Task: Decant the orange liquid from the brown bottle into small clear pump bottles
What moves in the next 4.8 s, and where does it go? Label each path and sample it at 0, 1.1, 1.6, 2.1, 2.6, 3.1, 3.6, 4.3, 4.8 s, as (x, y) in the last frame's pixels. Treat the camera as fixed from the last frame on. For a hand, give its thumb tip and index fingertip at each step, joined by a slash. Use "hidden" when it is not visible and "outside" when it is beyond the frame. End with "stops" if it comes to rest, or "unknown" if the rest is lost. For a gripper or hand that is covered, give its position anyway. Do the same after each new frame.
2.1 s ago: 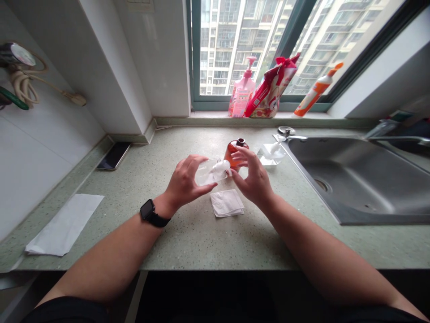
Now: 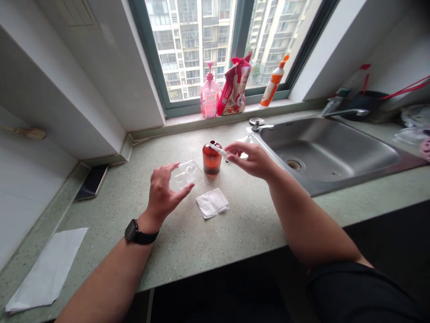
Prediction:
white pump head with tube: (227, 155) (244, 162) (242, 166) (242, 166) (242, 166) hidden hidden hidden hidden
left hand: (192, 184)/(181, 165) (193, 186)/(185, 167) (189, 181)/(175, 161) (188, 179)/(174, 162) (192, 182)/(178, 163) (194, 184)/(181, 167) (197, 186)/(183, 170) (201, 189)/(185, 172) (201, 191)/(186, 172)
right hand: (226, 158)/(223, 154) (241, 164)/(245, 165) (238, 152)/(241, 156) (211, 170)/(216, 148) (210, 167)/(215, 151) (213, 166)/(214, 150) (217, 164)/(212, 150) (221, 163)/(212, 149) (222, 162)/(212, 148)

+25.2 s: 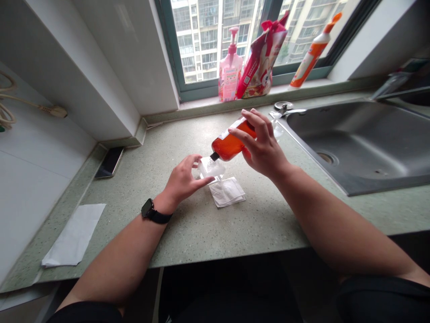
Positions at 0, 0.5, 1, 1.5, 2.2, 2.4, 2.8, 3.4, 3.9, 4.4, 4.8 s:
small clear square bottle: (210, 168) (210, 167) (211, 167) (210, 168) (209, 169) (208, 167) (200, 156) (195, 153) (195, 154) (193, 153) (196, 154)
brown bottle of orange liquid: (231, 141) (231, 141) (229, 140) (227, 142) (229, 145) (230, 145) (243, 128) (239, 134) (239, 131) stops
small folded white tissue: (227, 192) (227, 192) (227, 192) (227, 192) (227, 192) (227, 192) (227, 192) (227, 192) (227, 192) (227, 192) (231, 151)
left hand: (214, 179)/(203, 160) (214, 180)/(203, 161) (216, 180)/(204, 161) (216, 180)/(205, 160) (214, 179)/(204, 160) (212, 177)/(202, 159) (204, 166)/(188, 150) (198, 159)/(182, 148) (198, 160)/(182, 148) (195, 158)/(180, 147) (197, 161)/(183, 147)
right hand: (245, 142)/(228, 129) (243, 142)/(227, 129) (245, 142)/(227, 131) (244, 143)/(226, 131) (245, 147)/(228, 133) (243, 149)/(231, 132) (237, 145)/(247, 122) (233, 146)/(245, 132) (242, 142)/(250, 129) (228, 185)/(226, 185) (236, 149)/(237, 149)

